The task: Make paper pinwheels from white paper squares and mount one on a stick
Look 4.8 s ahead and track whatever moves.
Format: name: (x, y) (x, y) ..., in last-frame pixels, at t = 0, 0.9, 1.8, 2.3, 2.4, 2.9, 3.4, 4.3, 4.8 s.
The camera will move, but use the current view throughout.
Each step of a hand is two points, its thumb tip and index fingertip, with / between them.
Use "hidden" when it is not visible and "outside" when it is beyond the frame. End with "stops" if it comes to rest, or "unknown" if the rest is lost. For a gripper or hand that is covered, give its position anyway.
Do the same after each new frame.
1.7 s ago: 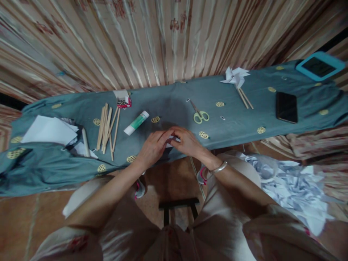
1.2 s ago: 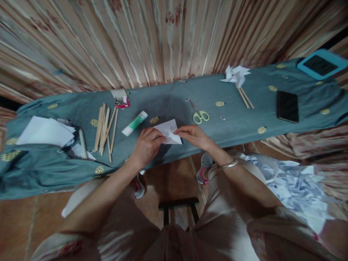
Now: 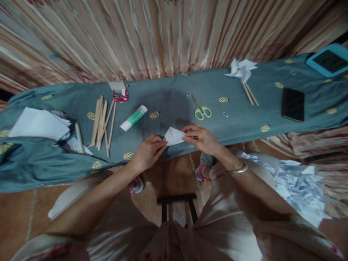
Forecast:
left hand: (166, 147)/(168, 146) (174, 160)/(182, 145) (174, 159)/(179, 142) (174, 159)/(180, 142) (174, 159)/(179, 142) (173, 160)/(179, 142) (173, 159)/(179, 142) (164, 160)/(170, 145) (157, 161)/(165, 145)
right hand: (182, 139)/(182, 142) (182, 135)/(183, 137) (183, 133)/(184, 136) (182, 133)/(184, 136) (182, 133)/(184, 136) (181, 137)/(184, 135) (180, 138)/(184, 135) (185, 137)/(186, 135) (191, 135)/(190, 135)

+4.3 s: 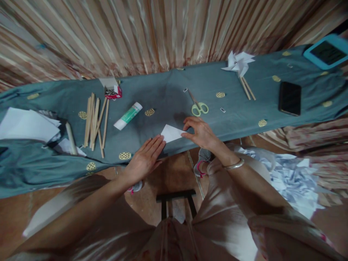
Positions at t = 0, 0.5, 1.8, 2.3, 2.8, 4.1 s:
creased white paper square: (171, 133) (170, 134) (166, 132) (161, 126) (161, 127) (150, 115)
left hand: (161, 159)/(166, 143) (154, 160)/(161, 144) (158, 137)/(158, 128) (158, 126)/(159, 127) (163, 133)/(158, 136) (147, 118)/(146, 118)
right hand: (182, 134)/(183, 132) (188, 133)/(187, 132) (179, 132)/(176, 132) (174, 125)/(173, 125) (176, 125)/(172, 123) (192, 109)/(194, 107)

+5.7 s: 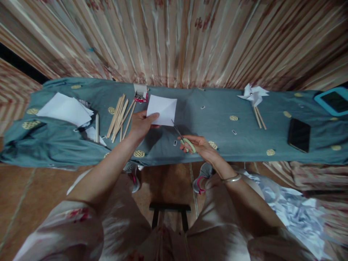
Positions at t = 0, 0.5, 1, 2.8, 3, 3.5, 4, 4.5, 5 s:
creased white paper square: (162, 111) (164, 112) (164, 113) (168, 117) stops
left hand: (161, 113)/(159, 115) (163, 115)/(160, 116) (163, 116)/(161, 117) (167, 119)/(164, 120) stops

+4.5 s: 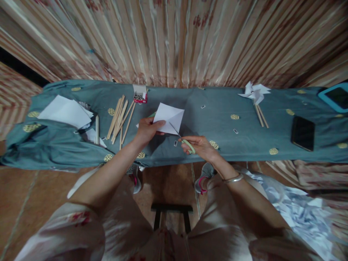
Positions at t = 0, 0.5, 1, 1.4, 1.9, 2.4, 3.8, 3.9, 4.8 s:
creased white paper square: (169, 119) (168, 118) (160, 110) (176, 128) (178, 131) (176, 122) (161, 112) (156, 109) (161, 111)
green-handled scissors: (183, 140) (183, 139) (192, 137) (202, 124) (198, 127) (192, 128) (183, 131) (181, 134) (178, 139)
left hand: (167, 121)/(165, 122) (167, 121)/(165, 122) (160, 114)/(157, 115) (173, 129)/(169, 130) (176, 131)/(172, 132) (174, 121)/(176, 125) (165, 118)/(161, 120) (161, 115)/(158, 115) (166, 116)/(163, 116)
right hand: (180, 147)/(178, 141) (180, 146)/(178, 143) (189, 139)/(186, 139) (193, 127)/(195, 124) (190, 132)/(193, 126) (185, 132)/(188, 127) (173, 133)/(176, 130) (174, 137)/(176, 135) (173, 145)/(173, 144)

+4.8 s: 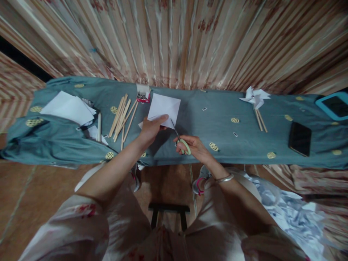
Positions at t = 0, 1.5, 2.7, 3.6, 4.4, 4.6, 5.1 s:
creased white paper square: (164, 111) (165, 111) (168, 113) (169, 115) stops
left hand: (168, 116)/(166, 116) (169, 119)/(165, 120) (170, 122)/(168, 122) (172, 124)/(169, 123) stops

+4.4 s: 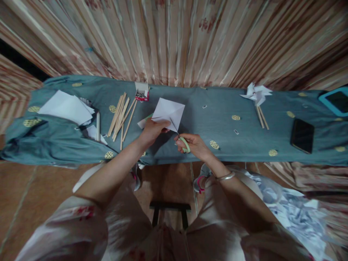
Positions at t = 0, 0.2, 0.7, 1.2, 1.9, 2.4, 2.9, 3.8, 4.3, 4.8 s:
creased white paper square: (169, 115) (169, 115) (169, 115) (170, 114) (169, 115) (169, 115) (168, 114) (158, 104) (166, 109) (179, 121)
green-handled scissors: (181, 138) (181, 137) (180, 137) (181, 138) (181, 138) (181, 138) (180, 137) (183, 134) (193, 127) (203, 119)
left hand: (172, 123)/(168, 122) (172, 123)/(169, 121) (172, 124)/(169, 122) (172, 124)/(169, 122) (173, 124)/(170, 122) (173, 124)/(169, 122) (172, 123)/(168, 121) (164, 113)/(162, 112) (170, 118)/(165, 119) unknown
right hand: (175, 143)/(175, 142) (174, 144)/(175, 142) (174, 144)/(175, 141) (175, 143)/(175, 142) (174, 143)/(175, 142) (174, 144)/(175, 142) (174, 145)/(175, 142) (179, 138)/(179, 140) (189, 126)/(186, 130) (197, 117)/(194, 120)

